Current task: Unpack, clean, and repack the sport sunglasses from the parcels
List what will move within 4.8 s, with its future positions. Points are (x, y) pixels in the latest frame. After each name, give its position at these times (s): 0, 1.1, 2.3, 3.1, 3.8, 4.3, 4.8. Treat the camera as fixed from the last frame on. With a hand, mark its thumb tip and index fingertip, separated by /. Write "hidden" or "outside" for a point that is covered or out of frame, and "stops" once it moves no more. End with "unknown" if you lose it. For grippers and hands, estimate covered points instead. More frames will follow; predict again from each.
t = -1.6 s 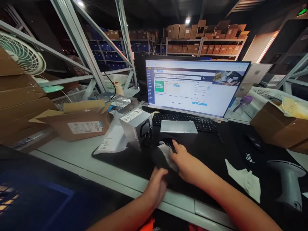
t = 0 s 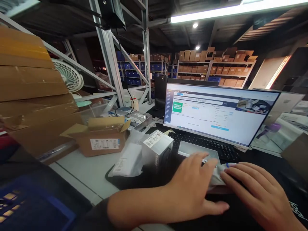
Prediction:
grey drawstring pouch: (218, 178) (208, 170) (204, 164) (206, 167) (218, 177) (223, 186) (228, 165)
left hand: (224, 201)/(218, 169) (208, 179)/(219, 172) (200, 167)/(211, 167) (189, 162)/(196, 171) (204, 171)/(212, 171) (213, 178)/(217, 177) (201, 153)/(203, 145)
right hand: (237, 185)/(220, 179) (225, 176)/(220, 171) (245, 214)/(230, 201) (231, 177)/(223, 175) (227, 176)/(230, 170) (227, 189)/(220, 176) (256, 166)/(252, 157)

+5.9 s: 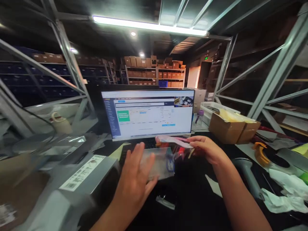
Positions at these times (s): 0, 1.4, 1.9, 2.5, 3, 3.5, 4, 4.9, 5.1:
grey drawstring pouch: (158, 164) (156, 170) stops
pink sport sunglasses: (179, 148) (161, 171) (156, 158) (150, 169) (152, 167) (151, 164) (153, 163) (153, 169) (152, 174)
white protective temple sleeve: (174, 141) hidden (186, 139) (182, 161) (213, 181) stops
pale lens cleaning cloth: (214, 186) (214, 186) (214, 186) (214, 186) (214, 186) (214, 186) (221, 186) (162, 149) (160, 172)
left hand: (154, 170)/(155, 155) (153, 181)/(143, 173) (129, 163)/(127, 159) (134, 170)/(142, 161) (134, 170)/(141, 160) (137, 165)/(140, 158) (137, 167)/(139, 158) (136, 170)/(148, 159) (142, 170)/(154, 161)

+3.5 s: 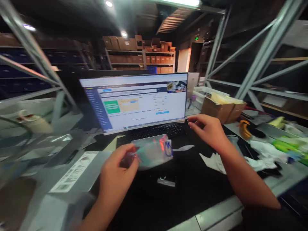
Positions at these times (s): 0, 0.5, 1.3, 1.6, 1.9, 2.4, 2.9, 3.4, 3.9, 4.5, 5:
pink sport sunglasses: (150, 152) (152, 151) (152, 157) (152, 162) (160, 155) (161, 159) (158, 161) (156, 161) (157, 147) (163, 142) (160, 137)
pale lens cleaning cloth: (213, 162) (214, 162) (160, 136) (161, 159) (164, 169) (174, 162) (168, 170) (170, 159) (170, 157) (170, 151) (164, 154)
left hand: (135, 155)/(138, 148) (136, 157)/(136, 148) (135, 160)/(146, 148) (141, 159)/(153, 149) (154, 153)/(164, 149) (150, 154)/(161, 149) (146, 154)/(158, 147) (148, 153)/(157, 147) (153, 151)/(156, 135) (164, 157)/(161, 148) (160, 155)/(157, 142)
right hand: (190, 126)/(187, 122) (212, 157)/(216, 157) (171, 144)/(173, 149) (170, 175)/(173, 179) (160, 165)/(167, 163) (168, 161)/(179, 157) (167, 169)/(182, 158) (165, 161)/(181, 157) (165, 147)/(178, 150) (162, 156)/(174, 167) (162, 154)/(181, 162)

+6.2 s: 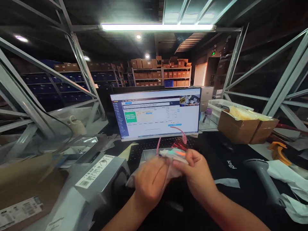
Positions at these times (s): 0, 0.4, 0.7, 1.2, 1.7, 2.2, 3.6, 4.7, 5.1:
pink sport sunglasses: (173, 150) (173, 150) (173, 148) (174, 154) (170, 145) (173, 156) (182, 160) (178, 158) (172, 160)
pale lens cleaning cloth: (174, 167) (171, 168) (176, 170) (199, 143) (175, 145) (193, 145) hidden (184, 167) (178, 184)
left hand: (169, 169)/(169, 164) (166, 166)/(170, 164) (167, 167)/(171, 164) (163, 167)/(170, 165) (166, 166)/(169, 166) (163, 167)/(167, 164) (173, 173)/(174, 172) (169, 170)/(169, 167) (165, 170)/(164, 165)
right hand: (174, 162)/(192, 167) (171, 160)/(187, 166) (177, 159)/(193, 161) (197, 139)/(205, 134) (173, 174)/(163, 162) (196, 134)/(194, 131) unknown

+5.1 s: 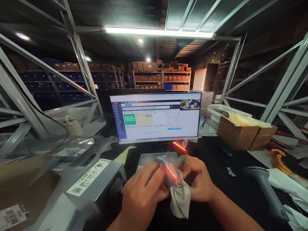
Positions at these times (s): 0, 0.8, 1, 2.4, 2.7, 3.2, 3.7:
pink sport sunglasses: (172, 167) (181, 170) (182, 163) (168, 158) (163, 157) (173, 154) (177, 148)
pale lens cleaning cloth: (179, 194) (187, 184) (198, 168) (183, 162) (178, 179) (174, 175) (181, 160)
left hand: (165, 178)/(164, 172) (167, 181)/(169, 179) (168, 178)/(169, 176) (167, 169)/(162, 164) (165, 170)/(161, 164) (167, 171)/(169, 162) (165, 179)/(173, 167)
right hand: (172, 195)/(184, 185) (175, 174)/(183, 169) (182, 150)/(186, 157) (180, 155)/(183, 153) (169, 174)/(168, 166) (172, 168)/(187, 167) (182, 152)/(197, 158)

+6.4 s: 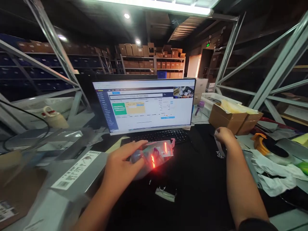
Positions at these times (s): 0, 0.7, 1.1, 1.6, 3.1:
pink sport sunglasses: (154, 156) (130, 136) (131, 136) (126, 136) (134, 135)
white protective temple sleeve: (219, 144) (179, 141) (182, 140) (174, 135) (172, 144)
left hand: (140, 155)/(146, 143) (129, 142)/(125, 135) (129, 142)/(124, 137) (123, 141)/(119, 134) (129, 140)/(129, 136)
right hand: (208, 129)/(208, 129) (178, 145)/(179, 139) (182, 132)/(180, 128) (179, 136)/(178, 134) (180, 140)/(175, 139)

